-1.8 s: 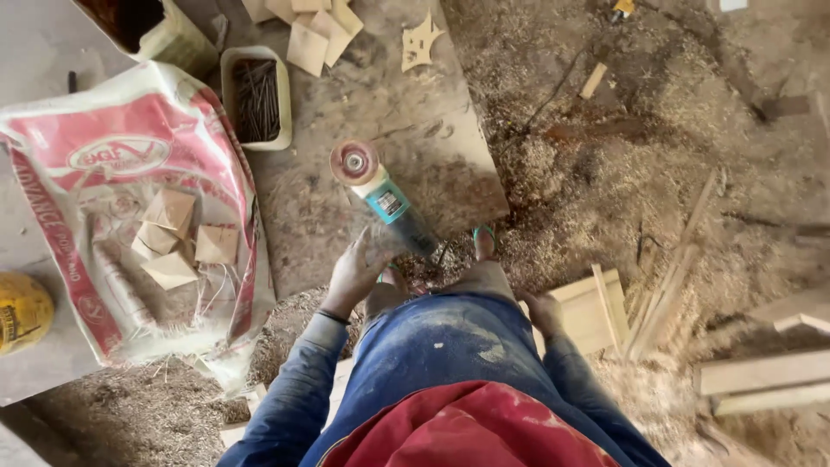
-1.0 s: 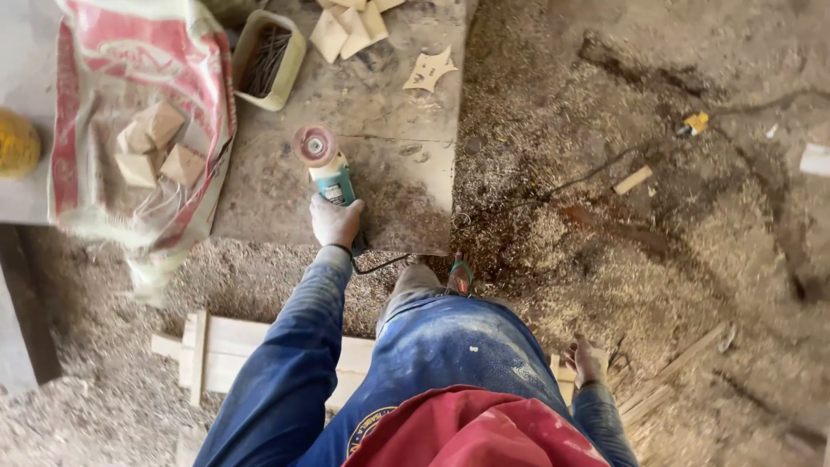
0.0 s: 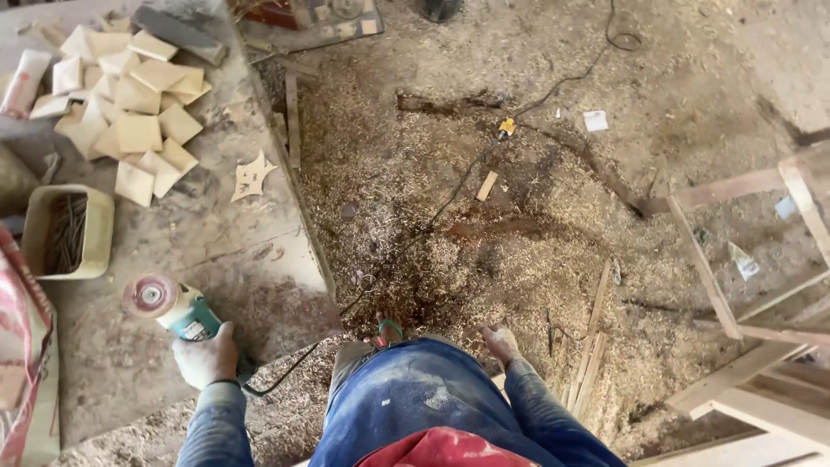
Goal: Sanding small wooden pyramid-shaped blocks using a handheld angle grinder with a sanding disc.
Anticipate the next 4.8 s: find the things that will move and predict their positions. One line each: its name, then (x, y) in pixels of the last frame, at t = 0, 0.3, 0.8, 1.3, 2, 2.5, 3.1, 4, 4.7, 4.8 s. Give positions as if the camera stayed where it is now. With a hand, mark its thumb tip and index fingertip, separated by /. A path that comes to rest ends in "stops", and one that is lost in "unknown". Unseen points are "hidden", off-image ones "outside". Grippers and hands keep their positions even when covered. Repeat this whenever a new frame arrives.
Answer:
teal angle grinder with sanding disc: (192, 320) (196, 321) (197, 329) (200, 324) (172, 347) (208, 306) stops
red plastic bucket: hidden hidden hidden hidden (536, 42) (536, 42) (518, 95) (514, 97) (516, 88) (518, 86)
long dark metal tool: hidden hidden hidden hidden (559, 153) (503, 140) stops
left hand: (229, 325)/(189, 339) (233, 322)/(191, 337) (234, 329)/(192, 347) (236, 328)/(193, 343) (221, 342)/(172, 354) (424, 202)/(400, 195) (461, 209)/(453, 201) (476, 204)/(469, 195) (477, 211)/(467, 202) (478, 210)/(465, 202)
right hand: (481, 326)/(481, 334) (482, 338)/(487, 346) (485, 337)/(486, 342) (484, 357)/(482, 350) (550, 164)/(562, 167) (499, 176)/(514, 160) (436, 219)/(436, 216) (456, 213)/(450, 216) (484, 198)/(477, 203) (477, 179)/(471, 183)

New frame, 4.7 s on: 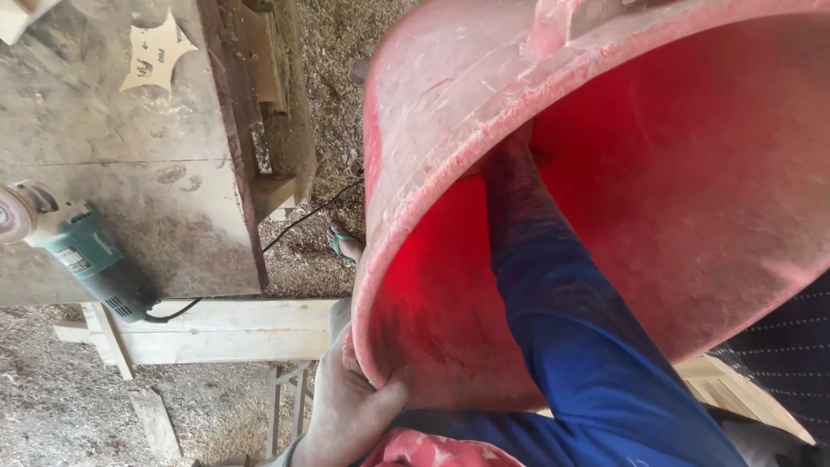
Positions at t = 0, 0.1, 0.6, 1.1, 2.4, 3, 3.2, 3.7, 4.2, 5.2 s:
red plastic bucket: (590, 208) (597, 215) (585, 212) (546, 258) (571, 141) (577, 445) stops
wooden pyramid block: hidden hidden hidden hidden hidden (506, 289) (481, 289) (472, 284) (465, 284) (429, 287)
wooden pyramid block: hidden hidden hidden hidden hidden (538, 307) (553, 332) (488, 365) (485, 332) (460, 331)
wooden pyramid block: hidden hidden hidden hidden hidden (523, 353) (525, 373) (508, 418) (586, 398) (592, 353)
left hand: (405, 370)/(403, 321) (407, 372)/(401, 321) (402, 323)/(388, 294) (400, 292)/(378, 259) (396, 286)/(379, 257) (474, 317)/(464, 280) (458, 294)/(473, 286) (439, 293)/(465, 269) (449, 310)/(466, 273) (416, 313)/(431, 275)
right hand: (483, 203)/(469, 207) (488, 155)/(474, 161) (527, 115)/(518, 124) (595, 156)/(578, 189) (792, 70)/(789, 60) (550, 353)/(521, 287) (560, 372)/(535, 311) (508, 396)/(517, 412) (566, 420)/(561, 383) (600, 318)/(545, 336)

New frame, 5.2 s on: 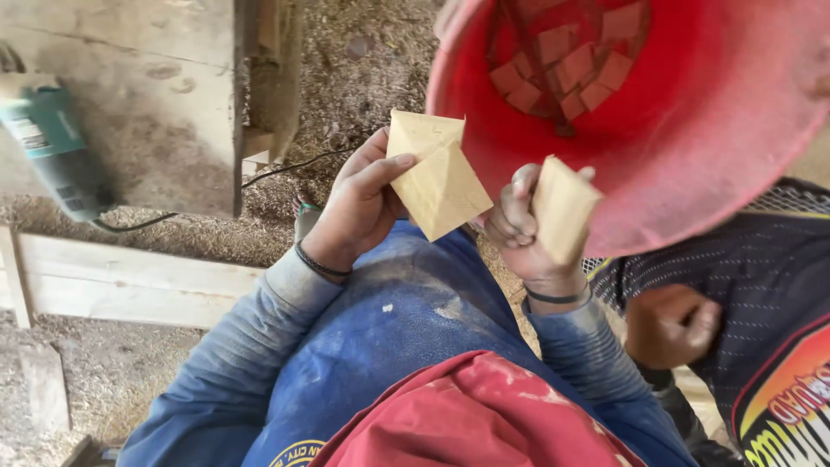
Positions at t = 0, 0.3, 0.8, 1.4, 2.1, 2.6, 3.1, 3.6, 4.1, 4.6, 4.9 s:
wooden pyramid block: (423, 136) (405, 134) (380, 127) (444, 129) (425, 120) (384, 130) (388, 148) (368, 154) (355, 140) (333, 149) (351, 152)
wooden pyramid block: (442, 192) (440, 186) (408, 196) (434, 206) (455, 191) hidden hidden hidden hidden hidden hidden
wooden pyramid block: (565, 208) (492, 199) (466, 250) (468, 282) (493, 269) (533, 126) (634, 111) (579, 170) (503, 246) (513, 212) (455, 209)
wooden pyramid block: hidden hidden hidden hidden hidden outside outside (565, 91) (460, 182) (500, 134) (430, 153)
left hand: (407, 157)/(425, 131) (401, 162)/(403, 128) (379, 142)/(372, 120) (442, 144)/(431, 116) (412, 126)/(410, 119) (366, 124)/(372, 115) (376, 143)/(375, 121) (354, 149)/(352, 128) (336, 143)/(335, 117) (312, 151)/(311, 128) (330, 158)/(329, 133)
right hand: (577, 171)/(525, 192) (513, 193)/(486, 171) (471, 251)/(469, 219) (452, 243)/(434, 240) (485, 219)/(459, 211) (539, 77)/(515, 80) (655, 4)/outside (553, 126)/(609, 95) (496, 182)/(517, 150) (503, 123)/(455, 125) (469, 120)/(444, 125)

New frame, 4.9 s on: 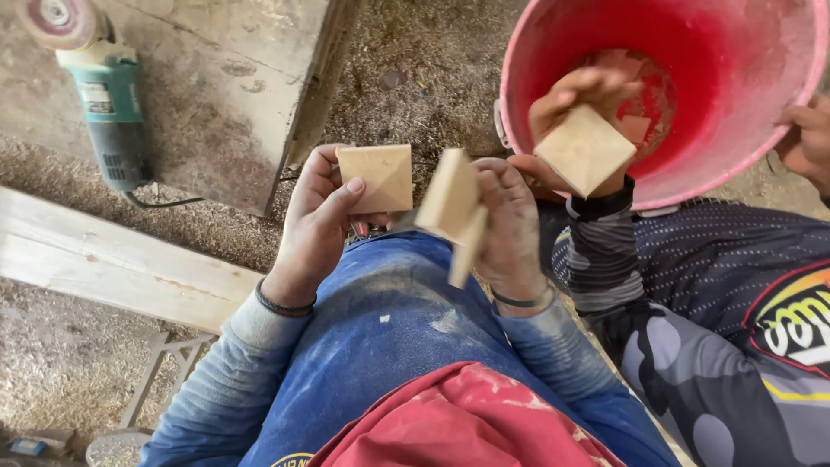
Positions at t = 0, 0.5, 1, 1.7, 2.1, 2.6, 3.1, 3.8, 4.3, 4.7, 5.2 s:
teal angle grinder with sanding disc: (106, 95) (106, 95) (106, 95) (106, 95) (106, 95) (91, 83) (300, 115) (391, 181) (279, 170) (176, 111) (209, 94)
wooden pyramid block: (376, 179) (388, 186) (341, 204) outside outside stops
wooden pyramid block: (467, 249) (472, 247) (451, 218) (215, 61) (208, 87) (186, 61) (186, 61) (186, 61) (219, 56) (224, 59) (213, 57)
wooden pyramid block: (449, 195) (405, 213) (373, 218) (5, 103) outside stops
wooden pyramid block: (585, 150) (585, 150) (431, 184) (218, 27) outside stops
left hand: (356, 180)/(358, 157) (383, 196)/(383, 171) (348, 202)/(347, 183) outside outside (141, 136)/(121, 115) (246, 223)/(285, 169) (248, 152)/(248, 122) (230, 71)/(235, 48) (226, 79)/(247, 46) (224, 79)/(241, 44)
right hand: (491, 174)/(466, 174) (483, 185)/(507, 158) (420, 172)/(436, 151) (210, 27)/(234, 19) (201, 40)/(233, 47) (184, 82)/(206, 84) (310, 114)/(307, 91) (398, 170)/(409, 157) (268, 178)/(303, 169) (163, 140)/(234, 120) (191, 117)/(258, 107)

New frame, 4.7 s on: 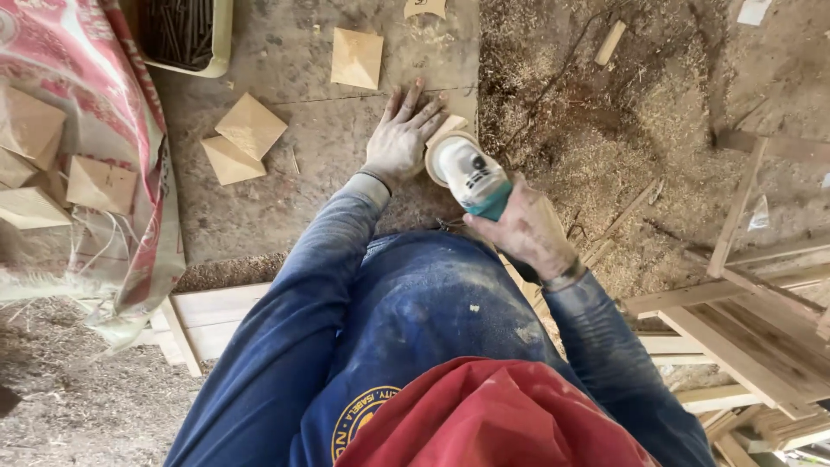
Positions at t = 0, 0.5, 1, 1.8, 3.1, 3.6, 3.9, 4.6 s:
teal angle grinder with sanding disc: (486, 195) (518, 171) (511, 174) (507, 179) (509, 190) (485, 177) (515, 163) (503, 190)
right hand: (468, 220)/(501, 178) (491, 193)/(526, 161) (487, 198)/(522, 164) (481, 204)/(514, 165) (484, 209)/(515, 176) (466, 202)/(502, 166) (491, 185)/(528, 158) (480, 210)/(510, 176)

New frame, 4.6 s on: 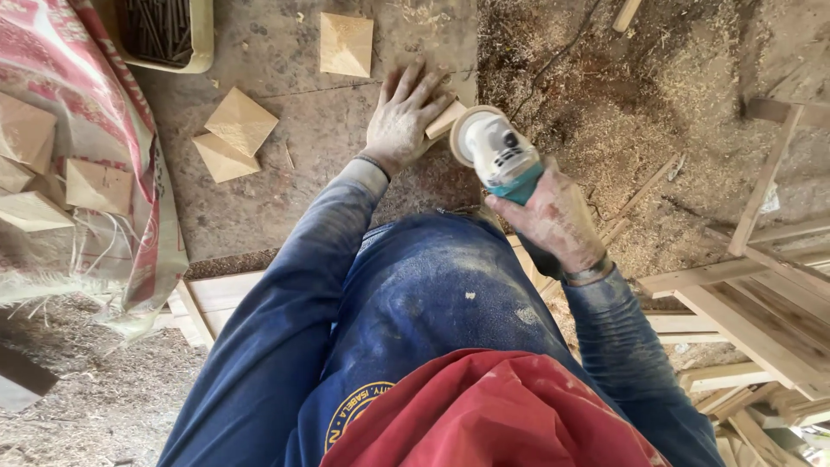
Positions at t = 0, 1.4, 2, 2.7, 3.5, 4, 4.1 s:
teal angle grinder with sanding disc: (514, 182) (524, 151) (511, 162) (503, 161) (519, 175) (491, 166) (504, 160)
right hand: (490, 203)/(522, 165) (497, 175)/(537, 141) (490, 186)/(530, 152) (482, 185)/(525, 150) (495, 194)/(533, 163) (470, 189)/(510, 155) (482, 182)/(522, 148)

